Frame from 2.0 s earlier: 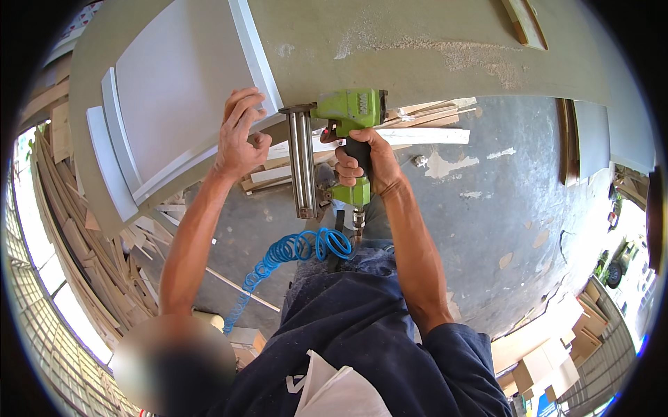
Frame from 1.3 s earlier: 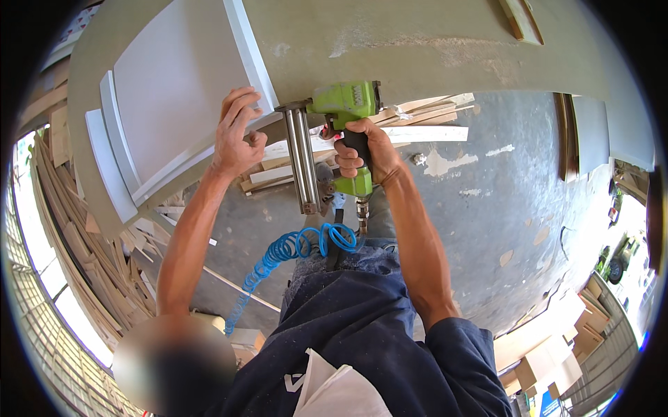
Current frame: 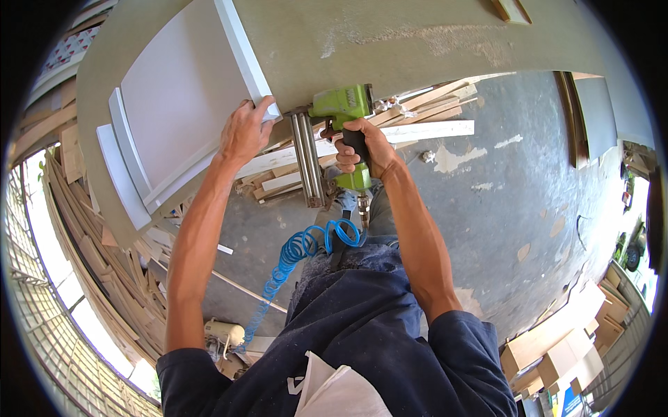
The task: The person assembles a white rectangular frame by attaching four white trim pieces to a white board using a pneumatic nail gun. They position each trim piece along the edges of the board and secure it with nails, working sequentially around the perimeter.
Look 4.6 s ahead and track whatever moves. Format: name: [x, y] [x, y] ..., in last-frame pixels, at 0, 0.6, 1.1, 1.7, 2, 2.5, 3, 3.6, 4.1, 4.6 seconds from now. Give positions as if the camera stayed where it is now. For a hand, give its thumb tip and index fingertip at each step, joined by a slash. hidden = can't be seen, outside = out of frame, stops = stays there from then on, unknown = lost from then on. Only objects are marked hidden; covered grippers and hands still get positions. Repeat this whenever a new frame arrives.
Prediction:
green pneumatic nail gun: [339, 126] [338, 126] [338, 127] [338, 129] [338, 128] [336, 127] [338, 127] [337, 126] [336, 128] [354, 122]
white trim piece: [242, 50] [243, 48] [244, 47] [243, 48] [245, 49] [244, 50] [242, 48] [246, 47] [246, 47] [241, 35]
right hand: [346, 125]/[341, 133] [344, 124]/[338, 133] [344, 129]/[333, 140] [348, 129]/[329, 140] [347, 128]/[331, 137] [347, 128]/[331, 138] [347, 128]/[326, 139] [347, 128]/[338, 137] [347, 128]/[334, 140] [366, 118]/[354, 134]

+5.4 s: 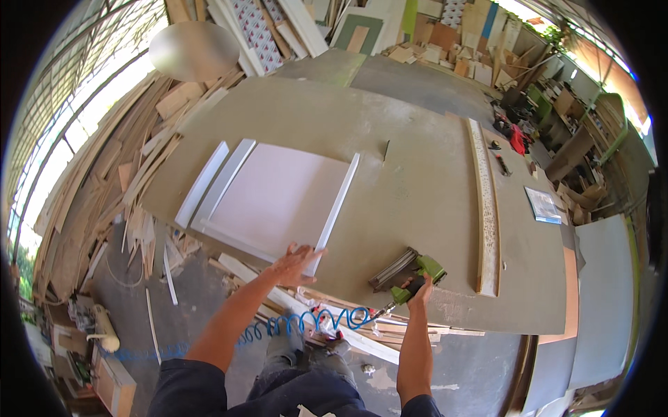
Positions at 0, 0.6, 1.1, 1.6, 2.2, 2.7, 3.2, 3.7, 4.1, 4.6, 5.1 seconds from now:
white square board: [277, 201] [277, 201] [275, 200] [274, 207] [306, 209] [300, 221] stops
white trim piece: [336, 214] [336, 214] [336, 211] [347, 222] [345, 252] [290, 278] stops
white trim piece: [248, 245] [256, 257] [258, 262] [256, 265] [255, 236] [235, 208] [233, 198] stops
white trim piece: [201, 183] [201, 183] [201, 183] [201, 183] [201, 183] [201, 183] [203, 185] [225, 134] [321, 157] [360, 212] [377, 185]
left hand: [312, 274]/[315, 249] [238, 236]/[217, 245] [244, 239]/[235, 248] [258, 258]/[262, 265] [263, 231]/[258, 240] [246, 219]/[236, 214] [200, 198]/[190, 193] [213, 149]/[209, 153] [307, 161]/[317, 171] [350, 206]/[362, 232] [379, 205]/[370, 184]
right hand: [424, 272]/[414, 273] [389, 248]/[395, 250] [347, 210]/[356, 218] [328, 171]/[341, 165] [367, 197]/[387, 197] [360, 256]/[372, 270] [385, 286]/[386, 286] [396, 283]/[399, 280] [271, 212]/[292, 174] [424, 177]/[443, 168] [397, 231]/[384, 220]

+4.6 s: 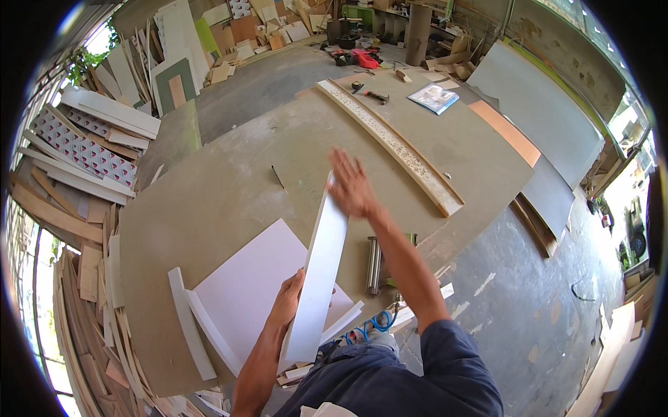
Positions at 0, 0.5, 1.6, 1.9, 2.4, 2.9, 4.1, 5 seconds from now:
white trim piece: [318, 273] [308, 233] [357, 235] [317, 237] [309, 258] [315, 264] [328, 269] [326, 269]
left hand: [303, 267]/[329, 273] [322, 242]/[297, 227] [255, 155]/[254, 150] [301, 263]/[301, 234] [325, 291]/[341, 277] [335, 306]/[350, 308] [347, 314]/[356, 309] [345, 317]/[351, 310]
right hand: [335, 183]/[342, 157] [353, 244]/[333, 242] [367, 298]/[366, 287] [331, 271]/[335, 265] [342, 293]/[348, 284] [341, 324]/[361, 306] [333, 330]/[355, 316] [340, 328]/[354, 317]

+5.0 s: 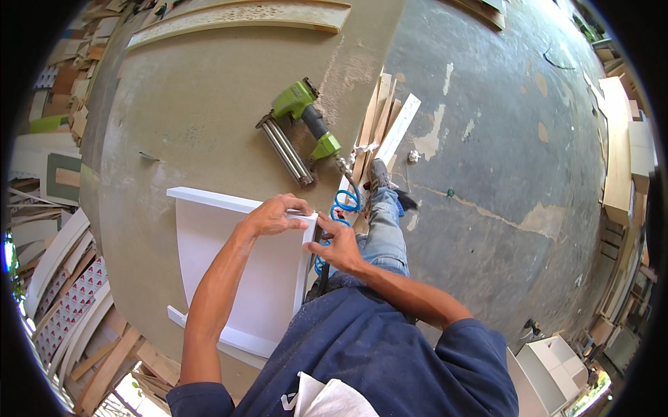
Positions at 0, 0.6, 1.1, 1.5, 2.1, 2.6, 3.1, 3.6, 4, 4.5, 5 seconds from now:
green pneumatic nail gun: [300, 124] [300, 124] [382, 182] [368, 225] [364, 230] stops
right hand: [309, 245]/[315, 219] [309, 136]/[327, 118] [385, 205]/[382, 193] [374, 247]/[372, 243] [370, 252]/[359, 242] [369, 253]/[355, 243] [369, 252]/[361, 244] [367, 251]/[354, 240] [366, 251]/[354, 242] [369, 245]/[356, 235] [364, 244]/[351, 235]

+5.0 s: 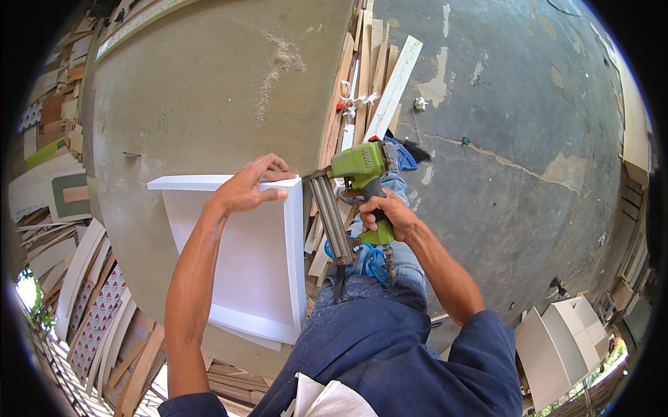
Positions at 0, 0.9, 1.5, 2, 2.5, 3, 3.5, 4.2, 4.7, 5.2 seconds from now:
green pneumatic nail gun: [357, 188] [357, 188] [357, 189] [355, 189] [355, 189] [360, 189] [354, 191] [363, 189] [378, 119] [288, 55]
white trim piece: [221, 182] [221, 182] [222, 182] [221, 182] [221, 182] [221, 182] [221, 181] [221, 182] [208, 182] [208, 182]
left hand: [286, 199]/[284, 171] [290, 200]/[281, 155] [289, 202]/[278, 143] [290, 201]/[278, 143] [289, 203]/[278, 143] [289, 201]/[284, 155] [290, 199]/[289, 178] [288, 197]/[289, 159] [324, 162]/[320, 156] [271, 251]/[244, 273]
right hand: [364, 207]/[349, 197] [365, 207]/[348, 198] [366, 209]/[350, 198] [364, 209]/[347, 198] [365, 210]/[348, 199] [367, 209]/[352, 199] [365, 214]/[346, 201] [370, 207]/[358, 198] [391, 124]/[377, 112] [305, 48]/[299, 55]

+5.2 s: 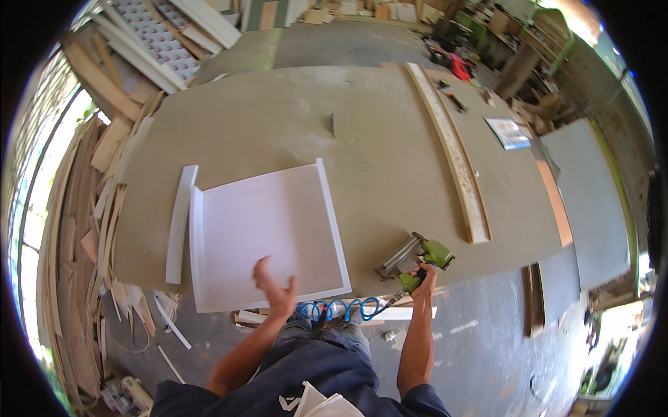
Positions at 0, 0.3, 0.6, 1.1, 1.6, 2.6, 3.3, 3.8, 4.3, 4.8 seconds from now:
green pneumatic nail gun: [420, 261] [415, 247] stops
white trim piece: [273, 302] [273, 302] [275, 302] [274, 300] [268, 307] [213, 144] [262, 174] [256, 176] stops
white trim piece: [197, 248] [197, 248] [197, 248] [198, 246] [192, 242] [141, 205] [196, 206] [197, 248] stops
white trim piece: [334, 224] [334, 224] [334, 223] [334, 223] [331, 230] [315, 201] [340, 225] [331, 217] [338, 218] [337, 218]
white trim piece: [178, 224] [178, 224] [178, 224] [178, 224] [178, 224] [178, 224] [178, 224] [175, 199] [177, 223] [154, 205]
left hand: [290, 280]/[268, 262] [250, 303]/[249, 309] [271, 291]/[268, 296] [260, 290]/[259, 290] [244, 294]/[239, 297] [218, 145]/[222, 139] [265, 181]/[269, 170] [206, 177]/[197, 173] [187, 241]/[170, 233] [167, 240]/[150, 230]
right hand: [422, 264]/[416, 260] [426, 247]/[421, 253] [436, 245]/[441, 254] [402, 238]/[402, 241] [361, 249]/[360, 252] [351, 307]/[361, 288] [337, 300]/[359, 289] [350, 287]/[358, 283] [351, 294]/[363, 287] [383, 292]/[389, 286]

